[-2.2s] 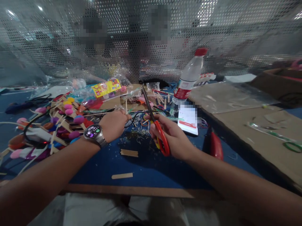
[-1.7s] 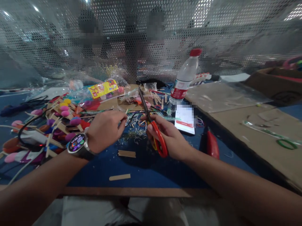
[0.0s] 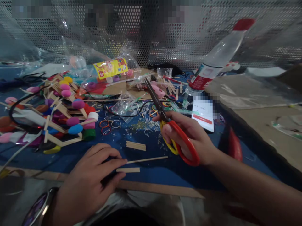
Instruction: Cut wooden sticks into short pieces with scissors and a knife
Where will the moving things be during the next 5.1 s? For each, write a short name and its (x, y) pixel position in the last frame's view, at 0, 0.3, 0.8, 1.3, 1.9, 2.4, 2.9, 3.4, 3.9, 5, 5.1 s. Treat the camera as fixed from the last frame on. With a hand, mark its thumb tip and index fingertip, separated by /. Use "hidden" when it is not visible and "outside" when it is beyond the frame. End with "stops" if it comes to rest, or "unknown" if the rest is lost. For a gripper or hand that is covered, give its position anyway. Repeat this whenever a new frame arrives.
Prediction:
scissors with red and yellow handles: (168, 124) (164, 124) (162, 125) (160, 125) (159, 124) (159, 133) (163, 138) stops
thin round wooden stick: (139, 161) (140, 164) (139, 165) (139, 165) (138, 164) (134, 166) (132, 166) (133, 166) (132, 167) (132, 170) (133, 170)
red and black utility knife: (234, 143) (234, 143) (234, 143) (234, 143) (234, 143) (234, 143) (234, 143) (229, 146) (232, 146) (161, 176) (160, 174)
left hand: (121, 170)/(128, 163) (121, 169)/(125, 170) (121, 168)/(125, 170) (121, 168)/(126, 170) (121, 167)/(124, 171) (120, 167)/(122, 172) (119, 168)/(121, 173) (118, 167)/(121, 172) (118, 168)/(122, 172) (119, 171)/(122, 175) (119, 173)/(122, 176)
right hand: (161, 124)/(155, 123) (161, 126)/(154, 122) (159, 126)/(156, 125) (160, 127)/(154, 123) (159, 127)/(153, 123) (152, 132)/(157, 120) (169, 143)/(168, 133) (214, 144)/(216, 140) (238, 152)/(226, 155) (161, 186)/(161, 158) (151, 183)/(150, 167)

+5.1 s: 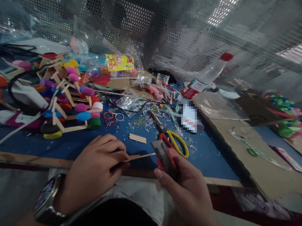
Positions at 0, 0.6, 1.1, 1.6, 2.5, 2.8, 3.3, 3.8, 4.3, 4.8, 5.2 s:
thin round wooden stick: (137, 158) (133, 156) (133, 157) (131, 157) (132, 157) (133, 157) (133, 156) (133, 156) (137, 157) (140, 158) (143, 158)
red and black utility knife: (165, 159) (144, 154) (144, 155) (144, 154) (145, 153) (146, 154) (145, 154) (146, 154) (146, 153) (155, 152) (175, 163)
left hand: (125, 160)/(128, 163) (127, 160)/(130, 163) (125, 160)/(127, 167) (118, 157)/(120, 163) (115, 165)/(123, 165) (116, 165)/(123, 166) (117, 164)/(123, 165) (117, 163)/(121, 160) (128, 158)/(132, 159) (130, 157)/(136, 159) (133, 156)/(135, 162)
right hand: (156, 166)/(155, 154) (143, 158)/(143, 162) (145, 158)/(143, 161) (145, 159)/(145, 163) (146, 158)/(149, 166) (146, 160)/(148, 165) (147, 159)/(150, 166) (147, 160)/(150, 167) (149, 162)/(151, 167) (148, 160)/(148, 160) (180, 170)/(167, 153)

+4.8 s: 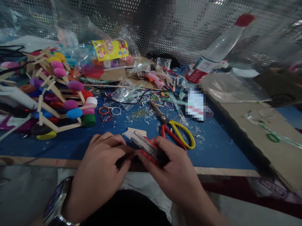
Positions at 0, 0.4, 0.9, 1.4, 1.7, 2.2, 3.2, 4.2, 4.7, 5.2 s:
red and black utility knife: (148, 149) (171, 163) (165, 186) (162, 184) (161, 185) (157, 186) (154, 191) (155, 194) (155, 196) (158, 201)
left hand: (127, 153)/(134, 154) (131, 152)/(133, 158) (131, 153)/(140, 153) (132, 154)/(141, 156) (131, 154)/(140, 155) (132, 154)/(140, 155) (133, 154)/(140, 157) stops
right hand: (146, 155)/(146, 155) (181, 166)/(165, 148) (154, 184)/(152, 180) (157, 177)/(148, 170) (155, 177)/(145, 169) (152, 177)/(143, 177) (148, 181)/(141, 187) (147, 178)/(142, 185) (148, 180)/(141, 186) (150, 184)/(145, 193)

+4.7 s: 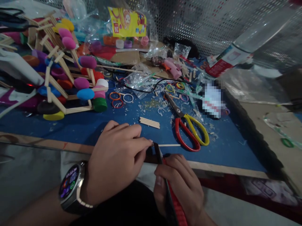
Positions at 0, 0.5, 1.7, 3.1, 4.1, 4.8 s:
scissors with red and yellow handles: (182, 117) (182, 117) (182, 117) (182, 117) (209, 112) (208, 72)
thin round wooden stick: (153, 146) (154, 145) (153, 145) (155, 142) (220, 104) outside
red and black utility knife: (169, 187) (172, 193) (166, 192) (236, 140) hidden (226, 122)
left hand: (146, 144)/(152, 147) (146, 144)/(152, 148) (145, 143)/(151, 146) (144, 142)/(148, 144) (177, 105)/(174, 117) (212, 26)/(195, 52)
right hand: (160, 171)/(153, 176) (162, 175)/(157, 183) (159, 177)/(153, 184) (239, 126)/(220, 124) (206, 115)/(191, 106) (191, 86)/(193, 74)

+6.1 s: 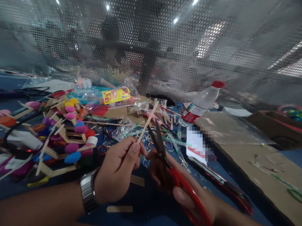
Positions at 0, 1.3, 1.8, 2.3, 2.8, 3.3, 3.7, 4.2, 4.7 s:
thin round wooden stick: (145, 129) (156, 138) stops
left hand: (139, 141)/(144, 156) (145, 151)/(149, 168) (146, 151)/(151, 166) (146, 150)/(154, 165) (147, 150)/(153, 167) (146, 150)/(145, 169) (146, 149)/(143, 170) (146, 150)/(141, 164) (146, 149)/(140, 166)
right hand: (176, 191)/(148, 156) (175, 192)/(147, 170) (175, 188)/(148, 160) (176, 191)/(149, 161) (173, 188)/(151, 155) (166, 178)/(148, 158) (164, 177)/(148, 162) (165, 175)/(148, 162) (166, 177)/(148, 159)

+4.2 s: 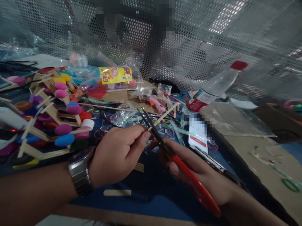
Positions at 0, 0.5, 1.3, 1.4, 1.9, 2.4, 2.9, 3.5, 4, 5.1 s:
scissors with red and yellow handles: (170, 155) (170, 156) (170, 156) (170, 156) (167, 154) (166, 154) (164, 153) (166, 155) (168, 157) (169, 159)
left hand: (147, 134)/(140, 150) (147, 134)/(140, 152) (148, 133)/(140, 154) (148, 133)/(141, 153) (147, 131)/(136, 152) (146, 127)/(137, 147) (147, 129)/(148, 141) (148, 132)/(149, 141) (149, 134)/(144, 147) (148, 134)/(148, 149)
right hand: (169, 162)/(148, 148) (170, 164)/(149, 145) (171, 167)/(150, 139) (170, 167)/(149, 140) (166, 162)/(146, 143) (160, 157)/(144, 139) (155, 172)/(142, 134) (153, 170)/(141, 142) (157, 174)/(145, 145) (160, 173)/(146, 145)

